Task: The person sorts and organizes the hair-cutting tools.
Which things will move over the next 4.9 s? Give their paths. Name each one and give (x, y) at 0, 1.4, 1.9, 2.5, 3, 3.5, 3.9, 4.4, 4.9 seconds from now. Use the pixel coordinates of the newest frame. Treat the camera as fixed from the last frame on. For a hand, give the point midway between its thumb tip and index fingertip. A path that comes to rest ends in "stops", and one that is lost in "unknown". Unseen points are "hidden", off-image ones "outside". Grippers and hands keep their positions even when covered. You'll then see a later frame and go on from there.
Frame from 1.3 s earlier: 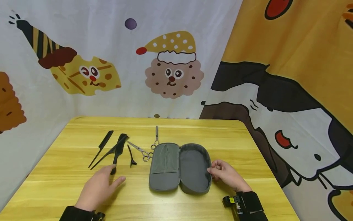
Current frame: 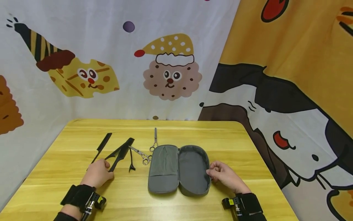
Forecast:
wide black handled comb: (121, 154) (134, 145) (155, 147) (185, 162) (189, 160) (187, 159) (183, 157) (196, 156) (196, 163)
left hand: (111, 172) (133, 171) (158, 179) (184, 195) (172, 183) (151, 173) (157, 177) (158, 183) (158, 183)
right hand: (211, 172) (211, 172) (203, 170) (184, 188) (188, 184) (188, 181) (191, 181) (201, 175) (202, 176)

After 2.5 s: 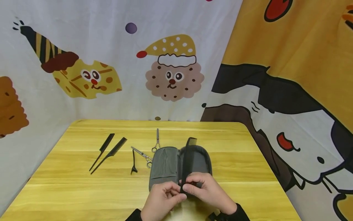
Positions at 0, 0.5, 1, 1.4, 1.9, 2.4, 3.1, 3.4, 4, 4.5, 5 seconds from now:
wide black handled comb: (186, 163) (190, 161) (188, 160) (185, 158) (197, 157) (197, 164) (199, 169) (198, 171) (197, 171) stops
left hand: (186, 197) (174, 184) (153, 173) (159, 178) (160, 184) stops
right hand: (186, 189) (190, 185) (190, 182) (192, 182) (203, 177) (204, 178) (205, 180) (204, 180) (203, 181) (201, 186) (203, 191)

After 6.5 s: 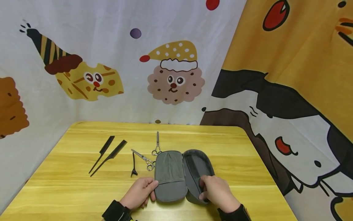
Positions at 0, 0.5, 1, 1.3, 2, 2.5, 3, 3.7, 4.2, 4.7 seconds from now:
left hand: (160, 189) (161, 190) (160, 189) (160, 189) (160, 191) (155, 189) (124, 173) (106, 164) stops
right hand: (203, 195) (205, 179) (213, 172) stops

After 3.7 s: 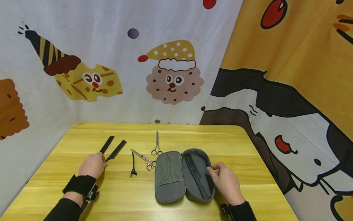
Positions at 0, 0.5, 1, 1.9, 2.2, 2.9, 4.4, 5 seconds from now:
black tail comb: (111, 156) (112, 157) (109, 155) (134, 162) (151, 169) (164, 176) (181, 162) (181, 161)
left hand: (105, 164) (106, 165) (106, 166) (149, 170) (166, 174) (177, 181) (159, 181) (161, 185)
right hand: (213, 171) (213, 171) (213, 170) (206, 168) (196, 175) (187, 186) (196, 178) (196, 177)

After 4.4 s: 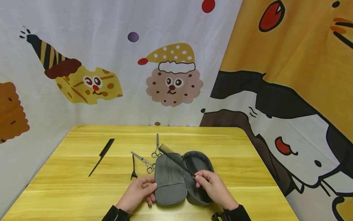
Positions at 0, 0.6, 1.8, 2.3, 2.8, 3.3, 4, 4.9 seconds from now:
black tail comb: (181, 165) (181, 163) (199, 178) stops
right hand: (197, 180) (197, 180) (216, 197) (212, 195) (207, 199) (207, 198) (213, 177) (215, 178)

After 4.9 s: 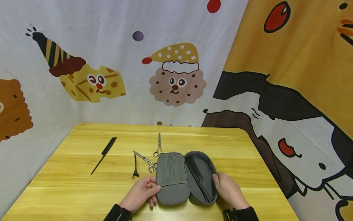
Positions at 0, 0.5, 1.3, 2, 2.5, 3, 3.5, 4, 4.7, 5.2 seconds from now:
slim black tail comb: (104, 153) (104, 153) (104, 153) (105, 153) (109, 154) (117, 154) (146, 156) (151, 168) (153, 169) (153, 170)
left hand: (162, 186) (162, 187) (158, 183) (102, 166) (98, 167) (111, 165) (153, 173) (161, 182) (164, 187) (165, 189)
right hand: (217, 179) (216, 177) (216, 178) (216, 177) (216, 177) (217, 178) (217, 178) (216, 178) (216, 176) (197, 182)

